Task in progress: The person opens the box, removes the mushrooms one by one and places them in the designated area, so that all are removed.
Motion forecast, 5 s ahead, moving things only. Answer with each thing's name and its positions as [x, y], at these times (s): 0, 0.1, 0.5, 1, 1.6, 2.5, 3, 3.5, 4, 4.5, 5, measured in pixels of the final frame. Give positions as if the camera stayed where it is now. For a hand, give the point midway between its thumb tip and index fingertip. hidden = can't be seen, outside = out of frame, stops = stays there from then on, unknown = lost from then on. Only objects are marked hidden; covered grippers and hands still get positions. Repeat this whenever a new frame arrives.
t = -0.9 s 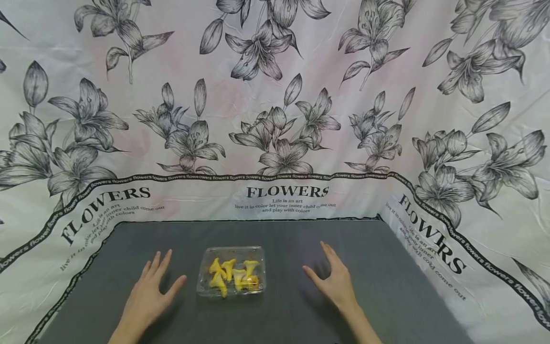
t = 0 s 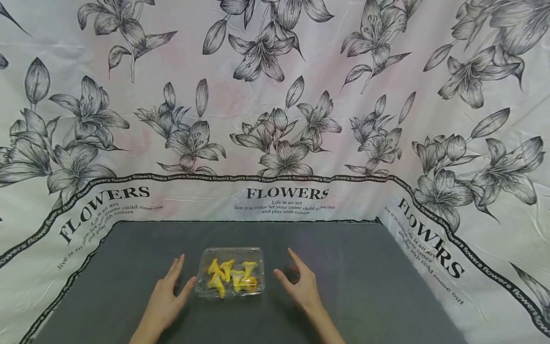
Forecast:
left hand: [196, 264] [198, 263] [207, 264] [217, 270] [217, 272] [217, 272] [216, 271] [214, 270] [214, 268] [217, 271] [218, 273]
right hand: [286, 258] [283, 258] [269, 261] [263, 269] [260, 274] stops

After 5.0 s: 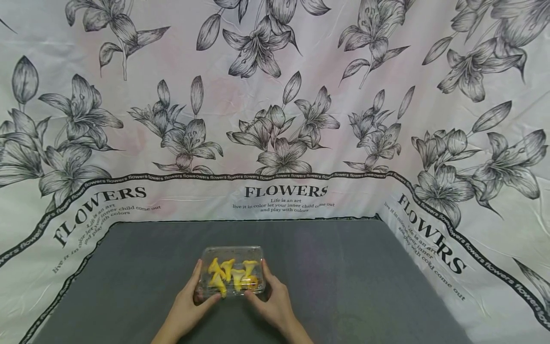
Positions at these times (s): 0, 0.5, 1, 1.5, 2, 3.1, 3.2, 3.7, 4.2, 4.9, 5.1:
right hand: [259, 273] [260, 271] [260, 269] [261, 268] [262, 268] [261, 275] [261, 275] [260, 283] [261, 279] [261, 253] [261, 244]

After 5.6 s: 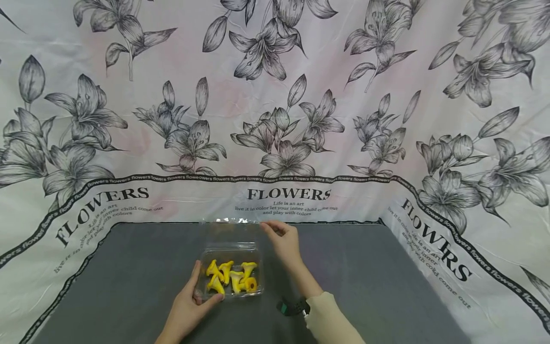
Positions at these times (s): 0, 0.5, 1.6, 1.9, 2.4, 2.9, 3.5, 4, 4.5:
right hand: [266, 224] [263, 231] [264, 240] [264, 238] [256, 250] [256, 261] [255, 266] [254, 262] [255, 267]

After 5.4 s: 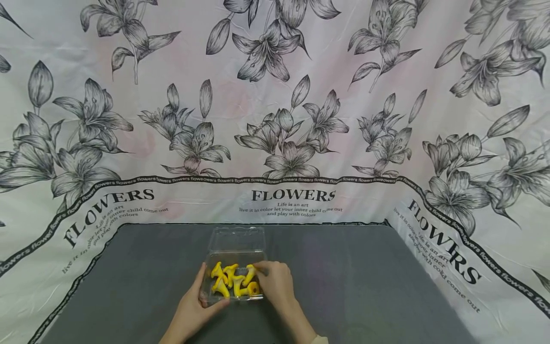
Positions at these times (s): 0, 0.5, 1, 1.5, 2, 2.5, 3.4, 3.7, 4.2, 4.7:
yellow mushroom: [250, 273] [249, 266] [262, 257] [282, 248] [291, 250] [291, 256] [288, 262] stops
right hand: [258, 267] [258, 261] [271, 251] [291, 244] [300, 246] [299, 251] [295, 256] stops

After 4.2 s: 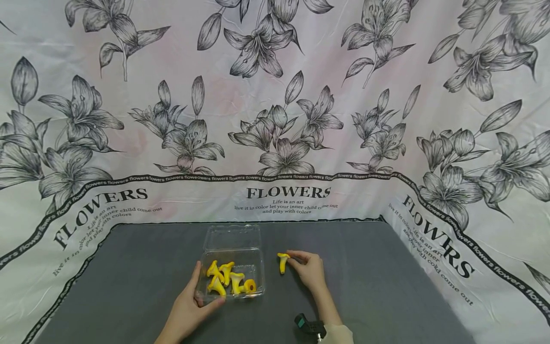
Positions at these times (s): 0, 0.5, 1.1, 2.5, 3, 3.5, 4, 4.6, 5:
right hand: [291, 254] [295, 255] [301, 249] [271, 248] [255, 259] [251, 277] [248, 285] [252, 279] [252, 276]

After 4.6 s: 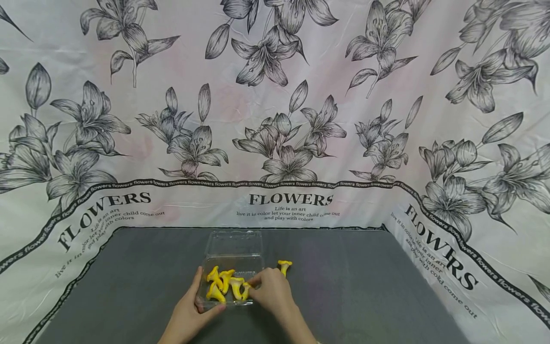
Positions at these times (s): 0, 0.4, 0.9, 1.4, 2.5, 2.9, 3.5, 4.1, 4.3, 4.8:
yellow mushroom: [246, 290] [248, 290] [248, 291] [245, 295] [249, 278] [258, 269] [288, 253] [302, 254] [303, 256] [305, 261]
right hand: [254, 285] [253, 283] [255, 283] [252, 288] [256, 271] [266, 263] [297, 250] [310, 251] [311, 252] [312, 257]

